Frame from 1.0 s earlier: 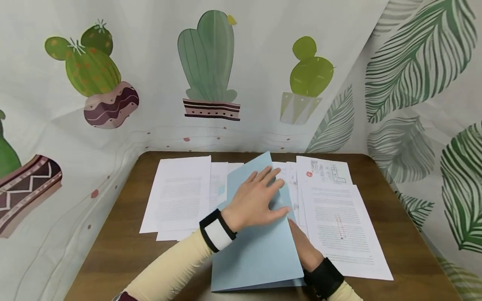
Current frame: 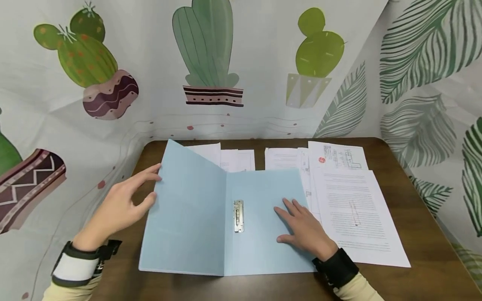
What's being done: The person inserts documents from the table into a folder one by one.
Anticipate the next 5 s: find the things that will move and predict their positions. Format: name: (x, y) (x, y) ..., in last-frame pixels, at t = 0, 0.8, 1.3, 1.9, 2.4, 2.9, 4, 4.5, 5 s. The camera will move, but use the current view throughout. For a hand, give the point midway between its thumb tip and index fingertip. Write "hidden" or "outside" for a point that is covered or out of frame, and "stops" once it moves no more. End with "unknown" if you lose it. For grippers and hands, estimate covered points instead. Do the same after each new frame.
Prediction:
left hand: (158, 187) (167, 211) (199, 210) (227, 221) unknown

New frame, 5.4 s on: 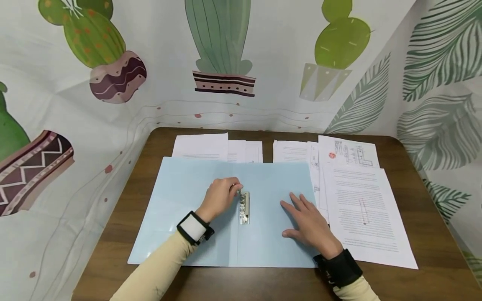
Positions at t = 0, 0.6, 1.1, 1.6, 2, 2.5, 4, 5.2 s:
left hand: (238, 189) (240, 183) (240, 184) (233, 199) (230, 221) stops

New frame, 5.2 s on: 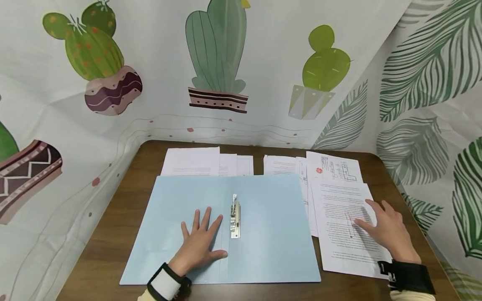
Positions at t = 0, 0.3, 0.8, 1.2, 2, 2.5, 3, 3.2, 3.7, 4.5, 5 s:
text sheet with red lines: (352, 226) (352, 226) (352, 226) (352, 226) (352, 225) (353, 224) (367, 206) (375, 198) (350, 193) (303, 208) (288, 213)
right hand: (359, 211) (364, 217) (363, 220) (362, 220) (379, 215) (381, 216) (408, 199) (419, 193) (389, 186) (332, 196) (315, 202)

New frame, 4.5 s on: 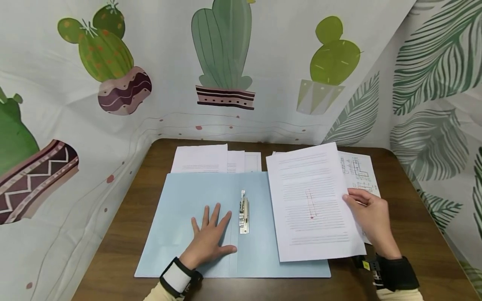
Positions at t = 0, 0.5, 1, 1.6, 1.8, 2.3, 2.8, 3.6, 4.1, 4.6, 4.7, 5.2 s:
text sheet with red lines: (312, 204) (296, 210) (287, 214) (281, 218) stops
right hand: (342, 193) (324, 198) (312, 204) (307, 206) (306, 207) (309, 206) (307, 211) (307, 212) (310, 210) (326, 202) (330, 199) (352, 196)

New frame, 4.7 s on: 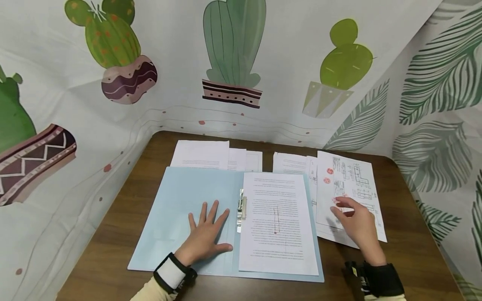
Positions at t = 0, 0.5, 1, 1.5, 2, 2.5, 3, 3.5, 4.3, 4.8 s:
right hand: (330, 204) (352, 202) (373, 204) (379, 205) (379, 204) (371, 204) (365, 205) (362, 210) stops

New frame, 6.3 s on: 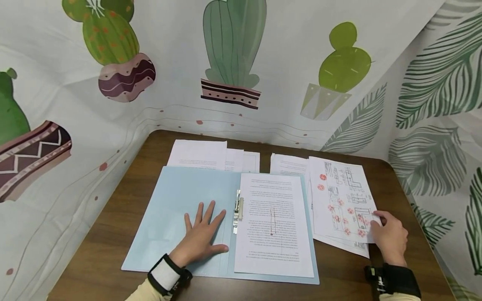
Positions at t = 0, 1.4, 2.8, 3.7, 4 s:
diagram sheet with red stamps: (342, 198) (395, 175) (334, 195) (297, 211) (289, 215)
right hand: (373, 216) (449, 206) (372, 219) (331, 228) (322, 231)

